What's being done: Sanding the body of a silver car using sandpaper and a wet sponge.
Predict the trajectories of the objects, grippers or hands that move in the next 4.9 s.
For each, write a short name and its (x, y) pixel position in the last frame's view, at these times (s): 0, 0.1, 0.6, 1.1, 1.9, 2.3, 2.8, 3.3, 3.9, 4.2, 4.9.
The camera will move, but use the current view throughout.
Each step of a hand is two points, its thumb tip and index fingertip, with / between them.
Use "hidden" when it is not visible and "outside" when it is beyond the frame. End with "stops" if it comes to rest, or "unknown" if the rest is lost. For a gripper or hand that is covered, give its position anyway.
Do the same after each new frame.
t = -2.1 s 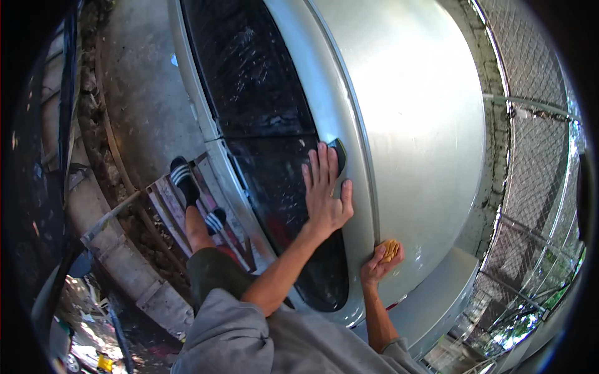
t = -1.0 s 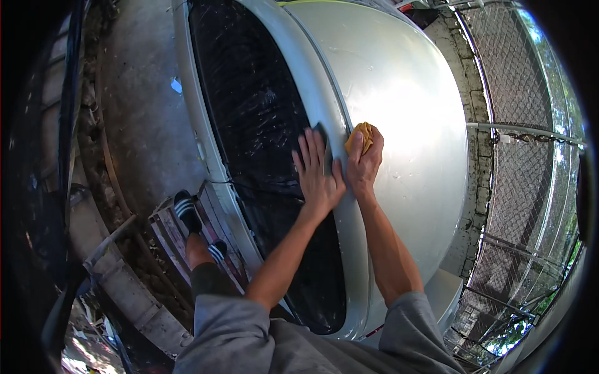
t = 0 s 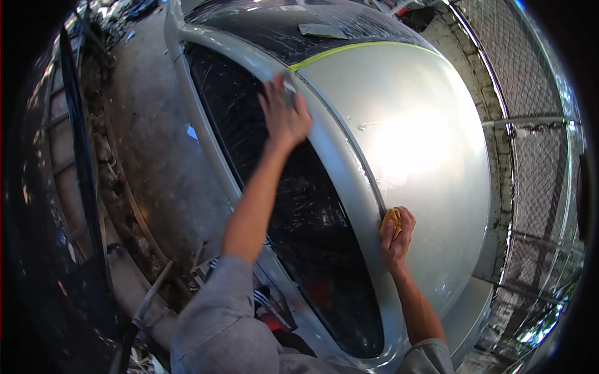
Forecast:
orange sponge cloth: (391, 223) (388, 220) (323, 310) (287, 329) (255, 337) (253, 340) (253, 330) (396, 338) (343, 223) (376, 291) (395, 335)
dark sandpaper sheet: (285, 84) (273, 70) (347, 182) (384, 308) (383, 313) (266, 342) (260, 322) (288, 288) (253, 241) (368, 279) (410, 264)
left hand: (301, 94)/(280, 77) (294, 81)/(277, 65) (354, 195)/(357, 165) (365, 310)/(389, 304) (368, 321)/(388, 319) (264, 336)/(273, 338) (258, 325)/(260, 321) (285, 291)/(283, 286) (247, 248)/(258, 234) (360, 297)/(364, 275) (403, 269)/(406, 261)
right hand: (388, 221)/(396, 209) (387, 219)/(395, 208) (322, 310)/(335, 304) (286, 330)/(291, 326) (257, 337)/(260, 334) (255, 328)/(260, 330) (254, 327)/(255, 326) (395, 331)/(403, 331) (325, 206)/(336, 201) (368, 290)/(378, 288) (401, 334)/(399, 334)

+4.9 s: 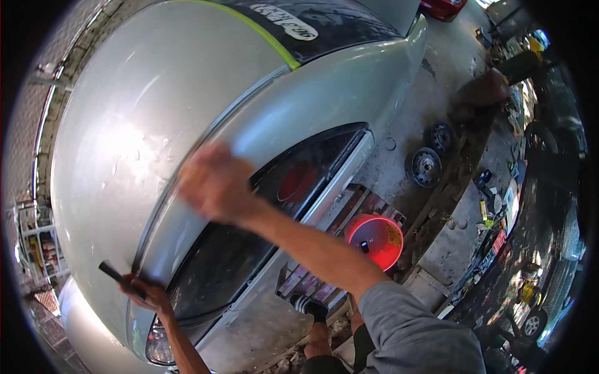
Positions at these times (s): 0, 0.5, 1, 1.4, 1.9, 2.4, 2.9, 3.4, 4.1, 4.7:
orange sponge cloth: (211, 168) (360, 77) (160, 269) (173, 359) (150, 348) (138, 319) (120, 332) (113, 322) (99, 310) (99, 328)
dark sandpaper sheet: (122, 280) (120, 281) (139, 305) (184, 361) (177, 278) (164, 287) (136, 306) (128, 316) (121, 305) (121, 316)
left hand: (130, 280)/(126, 274) (127, 282)/(123, 278) (142, 324)/(139, 296) (183, 362)/(177, 348) (157, 346)/(159, 358) (141, 316)/(125, 317) (121, 330)/(115, 331) (116, 322)/(109, 323) (111, 311)/(103, 301) (110, 330)/(99, 320)
right hand: (199, 162)/(205, 160) (368, 63)/(370, 68) (144, 282)/(147, 275) (173, 365)/(180, 357) (174, 285)/(167, 273) (171, 295)/(158, 277) (149, 312)/(130, 299) (140, 318)/(126, 312) (122, 311)/(115, 298) (122, 322)/(114, 308)

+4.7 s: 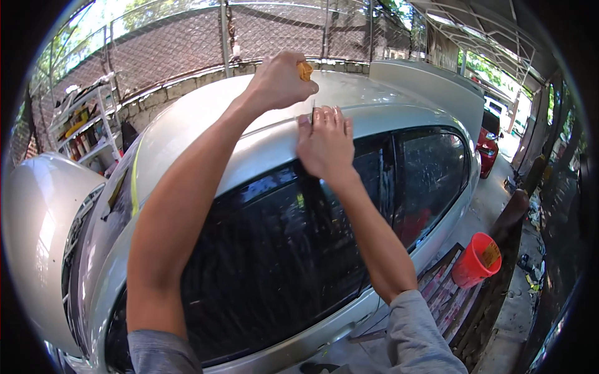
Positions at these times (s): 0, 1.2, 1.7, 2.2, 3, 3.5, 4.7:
orange sponge cloth: (303, 70) (115, 217) (194, 120) (159, 139) (137, 175) (134, 190) (240, 122)
dark sandpaper sheet: (320, 117) (152, 217) (167, 212) (165, 222) (222, 177) (222, 171) (339, 128)
left hand: (311, 87)/(299, 79) (119, 207)/(119, 198) (196, 135)/(199, 131) (162, 143)/(166, 143) (140, 163)/(144, 162) (131, 179)/(138, 178) (257, 125)/(247, 111)
right hand: (293, 127)/(309, 113) (161, 217)/(158, 202) (170, 218)/(167, 205) (170, 252)/(158, 219) (195, 225)/(189, 193) (194, 218)/(191, 187) (354, 135)/(355, 123)

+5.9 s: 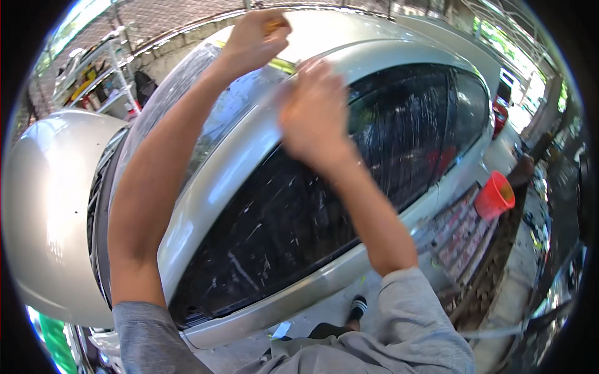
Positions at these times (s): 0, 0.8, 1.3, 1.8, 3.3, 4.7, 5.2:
orange sponge cloth: (274, 26) (231, 73) (209, 100) (214, 102) (215, 107) (205, 106) (219, 102)
dark sandpaper sheet: (298, 82) (301, 82) (284, 96) (298, 94) (241, 161) (299, 115) (297, 124)
left hand: (289, 30)/(289, 33) (240, 76)/(245, 68) (218, 95)/(215, 86) (231, 102)/(218, 91) (227, 99)/(229, 94) (221, 99)/(222, 96) (229, 98)/(233, 90)
right hand: (297, 80)/(325, 59) (276, 106)/(296, 77) (286, 111)/(285, 90) (303, 94)/(307, 81) (232, 164)/(263, 126) (297, 109)/(312, 111) (292, 121)/(302, 123)

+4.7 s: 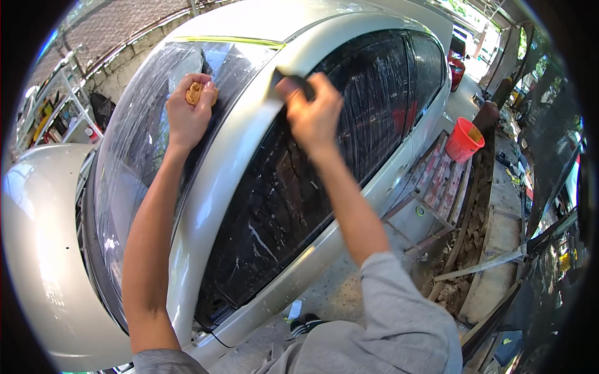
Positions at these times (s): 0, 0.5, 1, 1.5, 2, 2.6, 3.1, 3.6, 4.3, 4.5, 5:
orange sponge cloth: (195, 93) (209, 87) (294, 49) (192, 98) (268, 64) (220, 86) (214, 93) (238, 53) (160, 172) (168, 163) (170, 161)
dark sandpaper sheet: (291, 86) (292, 93) (303, 97) (242, 167) (246, 163) (282, 88) (312, 44) (248, 133) (215, 207) (239, 163) (262, 171)
left hand: (211, 83)/(210, 81) (219, 81)/(221, 74) (290, 64)/(289, 65) (205, 96)/(206, 85) (268, 71)/(275, 71) (232, 78)/(235, 72) (223, 84)/(225, 79) (249, 61)/(257, 59) (169, 164)/(170, 151) (180, 163)/(169, 148) (184, 163)/(172, 149)
right hand: (289, 80)/(301, 81) (288, 91)/(295, 92) (274, 112)/(287, 114) (248, 139)/(260, 134) (238, 134)/(269, 130) (258, 88)/(274, 81) (297, 47)/(303, 45) (247, 115)/(260, 111) (217, 172)/(238, 169) (219, 196)/(236, 189) (251, 180)/(267, 164)

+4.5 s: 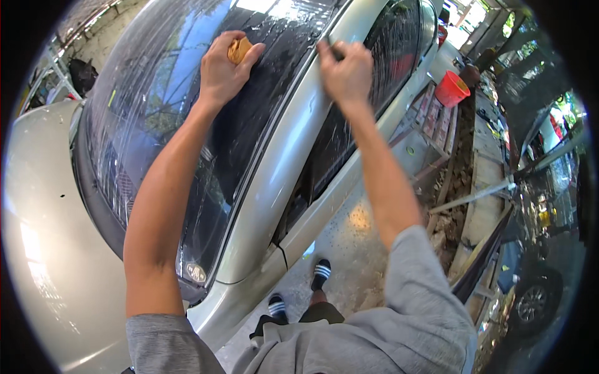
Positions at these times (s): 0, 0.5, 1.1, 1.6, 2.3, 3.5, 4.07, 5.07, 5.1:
orange sponge cloth: (240, 50) (240, 50) (235, 52) (346, 49) (265, 33) (273, 35) (260, 38) (289, 25) (289, 27)
dark sandpaper sheet: (330, 50) (371, 50) (282, 147) (317, 77) (324, 59) (343, 29) (335, 25) (266, 106) (260, 106)
left hand: (260, 48)/(242, 37) (262, 50)/(243, 40) (253, 47)/(239, 37) (349, 60)/(343, 58) (285, 29)/(279, 19) (289, 31)/(280, 24) (276, 35)/(267, 27) (286, 30)/(292, 33) (296, 34)/(299, 38)
right hand: (304, 78)/(316, 77) (364, 54)/(372, 47) (265, 162)/(289, 122) (285, 101)/(306, 68) (298, 76)/(325, 51) (328, 45)/(338, 24) (317, 33)/(329, 18) (275, 97)/(305, 71) (272, 100)/(301, 73)

